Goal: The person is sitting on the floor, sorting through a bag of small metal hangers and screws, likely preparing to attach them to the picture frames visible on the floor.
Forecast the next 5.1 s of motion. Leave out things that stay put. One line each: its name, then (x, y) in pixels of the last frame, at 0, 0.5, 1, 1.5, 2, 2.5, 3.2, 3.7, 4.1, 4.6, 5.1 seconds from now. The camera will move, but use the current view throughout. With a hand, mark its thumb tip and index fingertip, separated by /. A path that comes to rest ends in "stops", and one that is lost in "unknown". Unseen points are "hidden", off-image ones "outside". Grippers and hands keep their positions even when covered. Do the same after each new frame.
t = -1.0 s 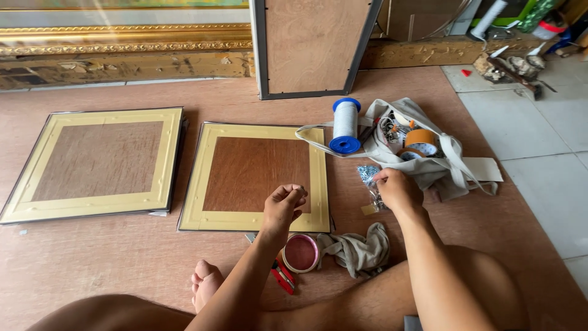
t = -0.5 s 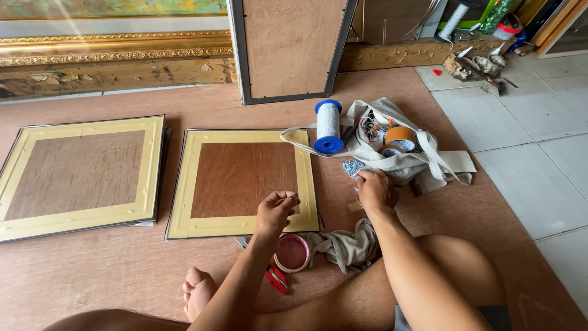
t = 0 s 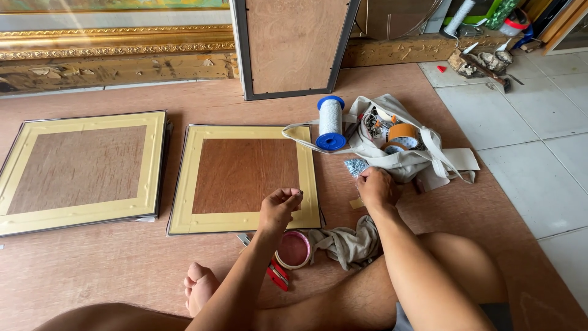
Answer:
small silver screw: hidden (363, 175) (300, 189) (297, 192) (295, 196) (298, 192) stops
right hand: (359, 178)/(360, 177) (361, 174)/(363, 175) (304, 190)/(300, 185) (301, 191)/(297, 189) (296, 199)/(293, 195) (299, 193)/(300, 191) (298, 195)/(294, 191) stops

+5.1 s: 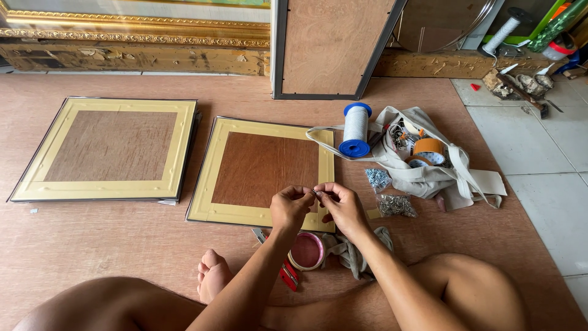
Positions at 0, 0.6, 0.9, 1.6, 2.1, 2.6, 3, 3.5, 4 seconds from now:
left hand: (314, 195)/(312, 193) (314, 198)/(313, 194) (313, 195)/(313, 192) (311, 197)/(310, 195) (310, 198)/(299, 189) (311, 197)/(296, 189) (315, 199)/(314, 195) (328, 207)/(328, 207) (359, 177)/(360, 179)
right hand: (318, 194)/(314, 189) (318, 190)/(317, 187) (315, 192)/(314, 192) (318, 189)/(312, 194) (315, 190)/(311, 194) (315, 191)/(315, 195) (317, 192)/(316, 199) (343, 177)/(343, 190) (387, 149)/(382, 145)

